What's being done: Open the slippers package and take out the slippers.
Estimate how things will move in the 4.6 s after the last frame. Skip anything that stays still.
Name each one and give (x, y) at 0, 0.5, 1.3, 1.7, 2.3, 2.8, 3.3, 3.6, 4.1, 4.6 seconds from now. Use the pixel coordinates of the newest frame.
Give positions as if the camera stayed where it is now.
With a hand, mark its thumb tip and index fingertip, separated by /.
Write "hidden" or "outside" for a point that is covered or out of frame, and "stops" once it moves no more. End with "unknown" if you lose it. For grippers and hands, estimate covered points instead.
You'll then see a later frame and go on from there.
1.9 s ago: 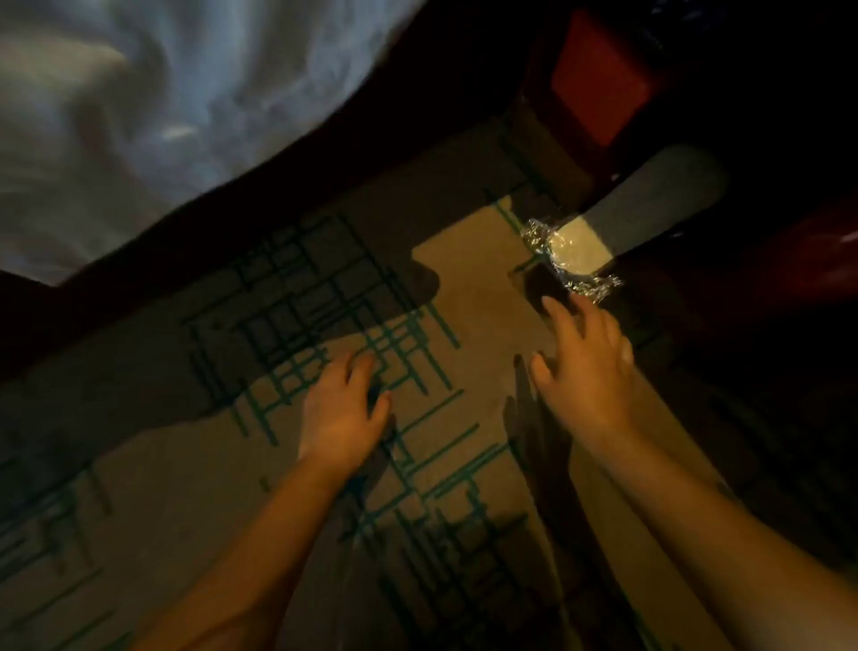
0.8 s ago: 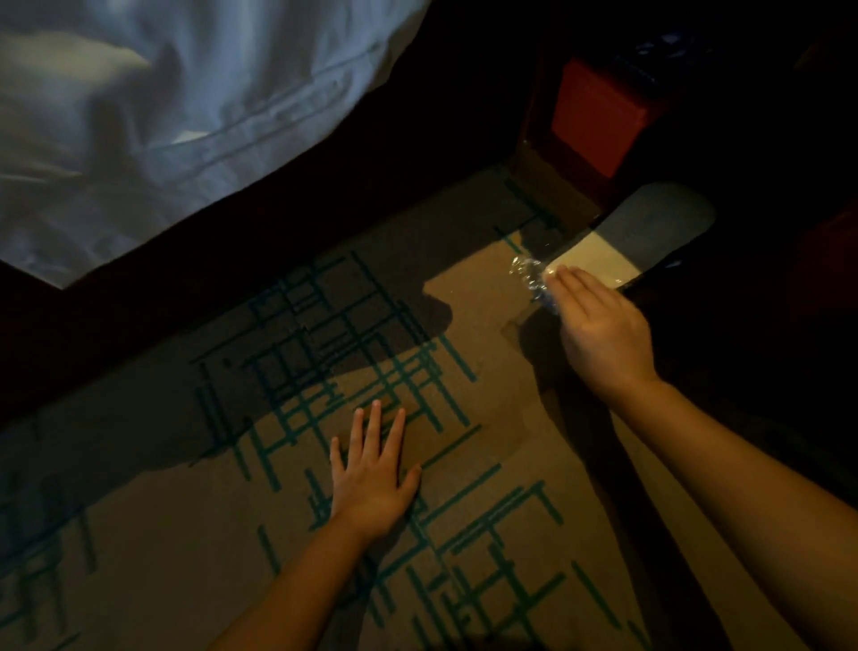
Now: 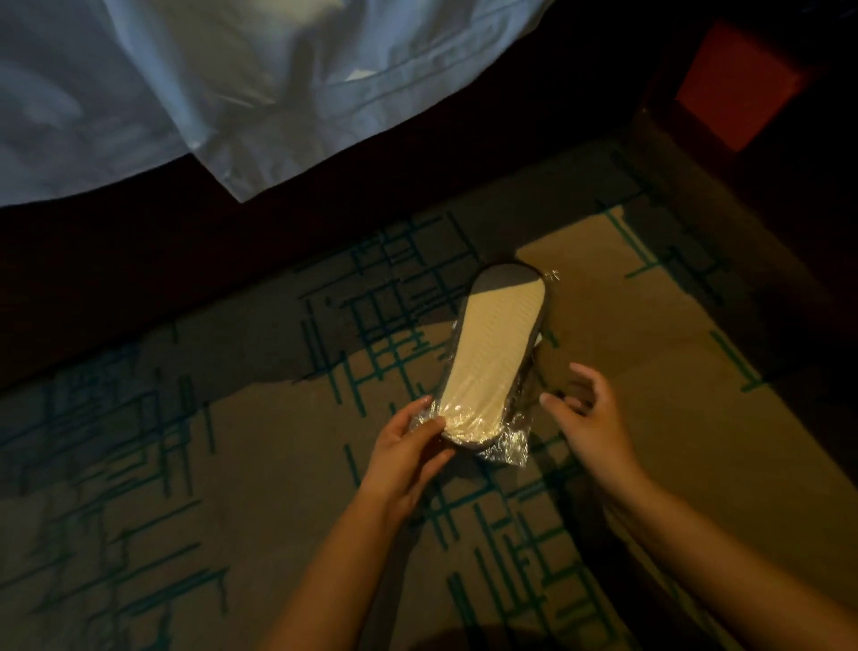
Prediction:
white slipper with grey trim: (492, 353) (478, 371) (524, 350) (517, 348) (371, 392) (407, 397) (418, 405) (451, 412) (448, 415) (449, 425)
clear plastic wrapper: (488, 362) (476, 383) (519, 372) (513, 374) (383, 405) (406, 403) (324, 391) (252, 416) (224, 327) (377, 320)
left hand: (440, 421)/(437, 397) (437, 445)/(424, 405) (462, 476)/(468, 464) (382, 435)/(374, 415) (429, 441)/(427, 435) (453, 446)/(457, 444) (335, 415)/(335, 411) (272, 424)/(277, 417) (322, 388)/(310, 364) (401, 402)/(374, 350)
right hand: (540, 393)/(560, 361) (496, 416)/(505, 404) (538, 398)/(540, 389) (532, 403)/(531, 391) (480, 443)/(471, 434) (488, 436)/(489, 420) (523, 428)/(509, 407) (552, 442)/(543, 428) (539, 422)/(568, 375) (477, 397)/(476, 391)

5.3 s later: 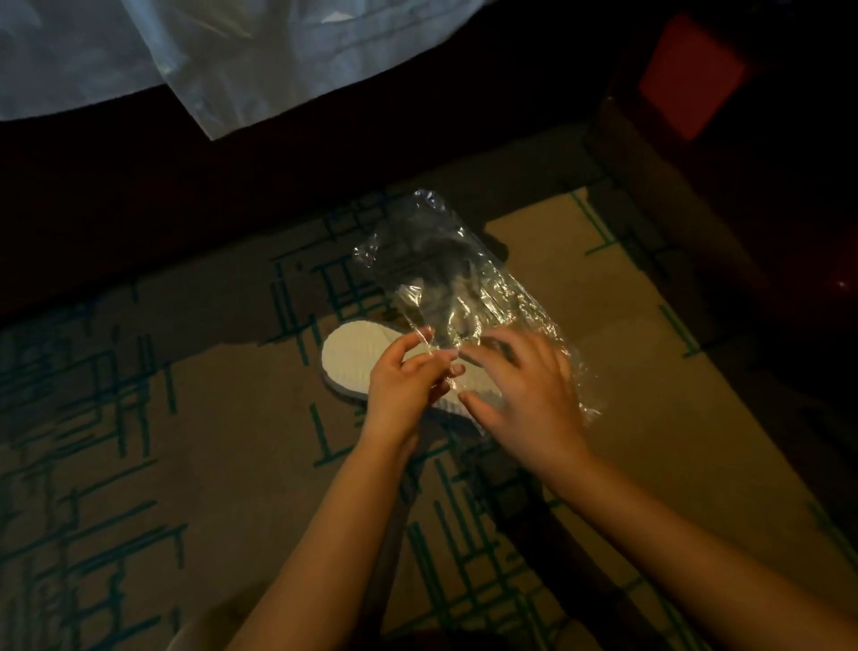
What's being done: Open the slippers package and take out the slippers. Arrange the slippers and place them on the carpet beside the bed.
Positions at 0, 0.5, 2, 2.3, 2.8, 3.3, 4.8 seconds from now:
white slipper with grey trim: (402, 369) (402, 369) (431, 348) (445, 339) (501, 326) (472, 368) (446, 428)
white slipper with grey trim: hidden hidden (396, 356) (419, 365) (424, 364) (418, 372) (523, 391)
clear plastic wrapper: (472, 302) (543, 331) (397, 246) stops
left hand: (450, 354)/(437, 328) (439, 370)/(444, 360) (442, 396)/(448, 382) (438, 407)/(442, 389) (415, 396)/(421, 380) (439, 415)/(423, 381) (508, 488)/(492, 397)
right hand: (461, 399)/(462, 348) (560, 348)/(551, 326) (451, 437)/(466, 365) (466, 413)/(466, 379) (543, 372)/(545, 356) (493, 417)/(491, 418) (542, 366)/(537, 359)

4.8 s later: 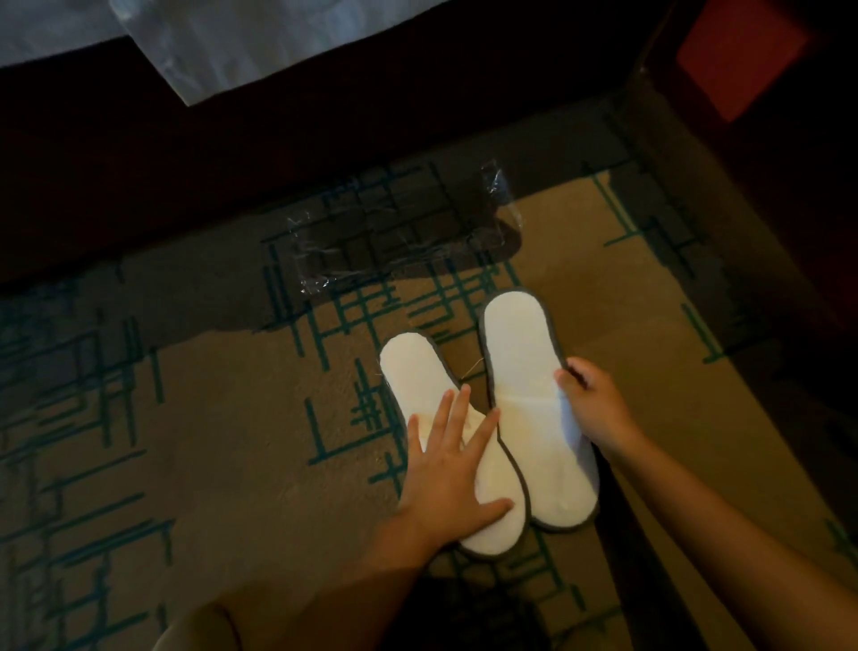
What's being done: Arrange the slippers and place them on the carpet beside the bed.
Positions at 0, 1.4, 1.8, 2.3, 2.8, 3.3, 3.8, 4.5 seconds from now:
white slipper with grey trim: (450, 443) (421, 402) (421, 402) (421, 402) (423, 389) (412, 380) (390, 336) (375, 300)
white slipper with grey trim: (539, 409) (502, 380) (502, 380) (502, 380) (500, 376) (491, 350) (465, 307) (445, 266)
clear plastic wrapper: (402, 231) (382, 229) (365, 297) (192, 329) (186, 322) stops
left hand: (512, 497)/(499, 401) (384, 295)/(366, 272) (379, 382)/(349, 334) (238, 398)/(194, 378) (459, 522)/(459, 454) (459, 498)/(442, 433) (432, 436)/(417, 388) (416, 397)/(398, 355)
right hand: (553, 368)/(548, 359) (471, 489)/(478, 412) (467, 475)/(476, 405) (433, 436)/(436, 362) (542, 488)/(516, 416) (529, 447)/(499, 401) (501, 398)/(472, 356) (478, 353)/(456, 311)

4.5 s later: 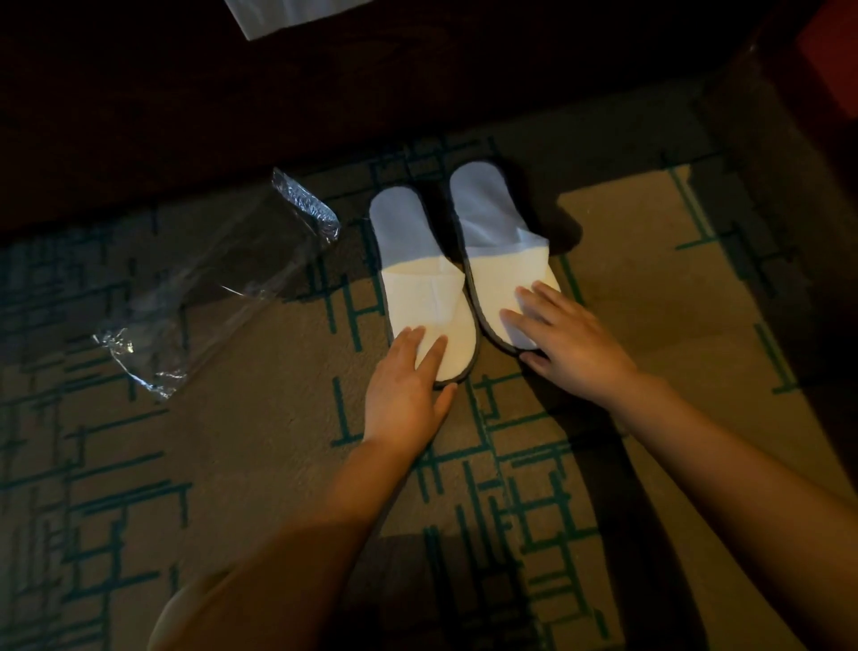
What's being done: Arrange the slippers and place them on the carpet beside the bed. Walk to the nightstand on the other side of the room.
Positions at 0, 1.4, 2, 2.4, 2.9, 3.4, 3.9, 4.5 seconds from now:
white slipper with grey trim: (421, 283) (415, 255) (409, 249) (409, 249) (409, 249) (409, 249) (409, 249) hidden
white slipper with grey trim: (503, 255) (496, 233) (494, 222) (494, 222) (494, 222) (494, 222) (494, 222) hidden
left hand: (450, 390)/(435, 343) (445, 361)/(429, 312) (436, 350)/(434, 343) unknown
right hand: (522, 352)/(504, 304) (515, 335)/(500, 294) (541, 345)/(547, 325) unknown

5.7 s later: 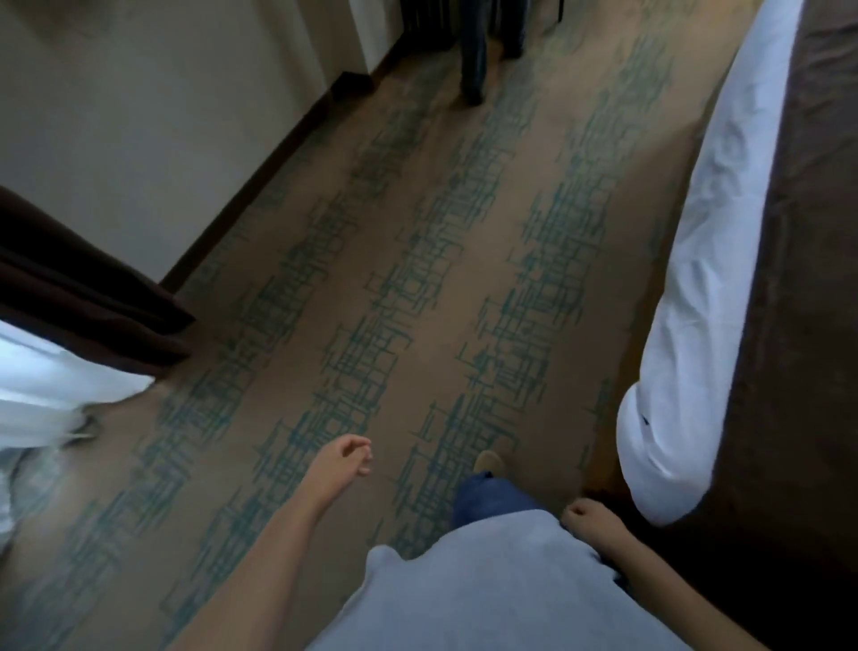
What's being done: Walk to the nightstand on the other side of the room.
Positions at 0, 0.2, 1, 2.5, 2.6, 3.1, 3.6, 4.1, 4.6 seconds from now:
left hand: (365, 446)/(373, 445) (375, 370)/(382, 370) (504, 75)/(509, 79) outside outside outside outside outside outside
right hand: (568, 518)/(575, 531) (569, 386)/(563, 392) (618, 184)/(613, 185) outside outside outside outside outside outside

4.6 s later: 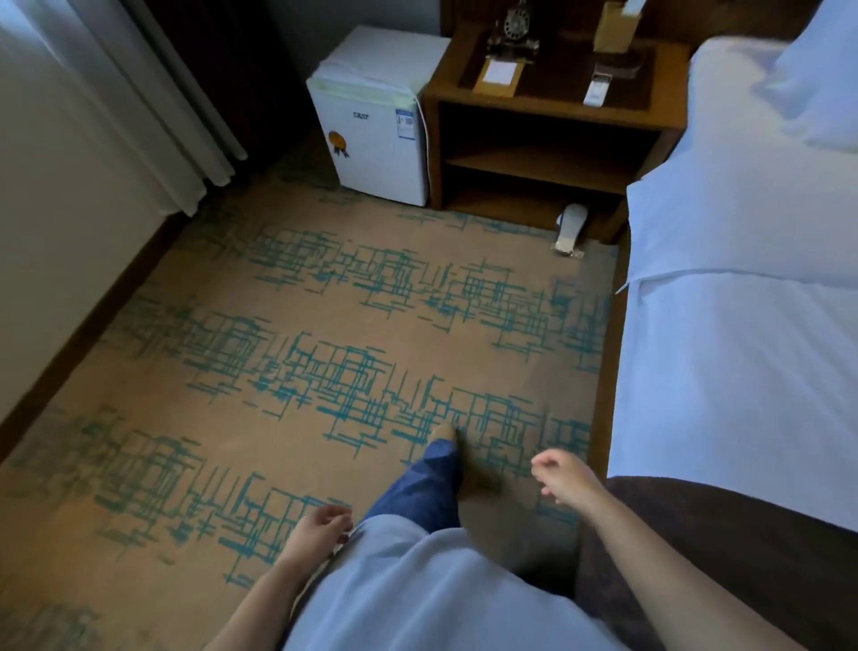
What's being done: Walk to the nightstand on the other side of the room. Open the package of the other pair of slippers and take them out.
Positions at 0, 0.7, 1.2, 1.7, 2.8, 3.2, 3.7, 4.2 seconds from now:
plastic-wrapped pair of slippers: (570, 230) (570, 230) (570, 230) (570, 230) (570, 230) (570, 228) (541, 257) (527, 259)
left hand: (345, 522)/(352, 521) (417, 236)/(423, 234) (450, 201)/(456, 199) (457, 157)/(462, 152) (515, 259)/(516, 242) (517, 262)/(515, 245) (509, 278)/(510, 259) (510, 284)/(506, 282)
right hand: (532, 466)/(527, 466) (547, 318)/(544, 317) (582, 189)/(578, 196) (558, 181)/(554, 188) (549, 261)/(557, 245) (548, 256)/(555, 243) (524, 292)/(530, 278) (525, 283)/(522, 269)

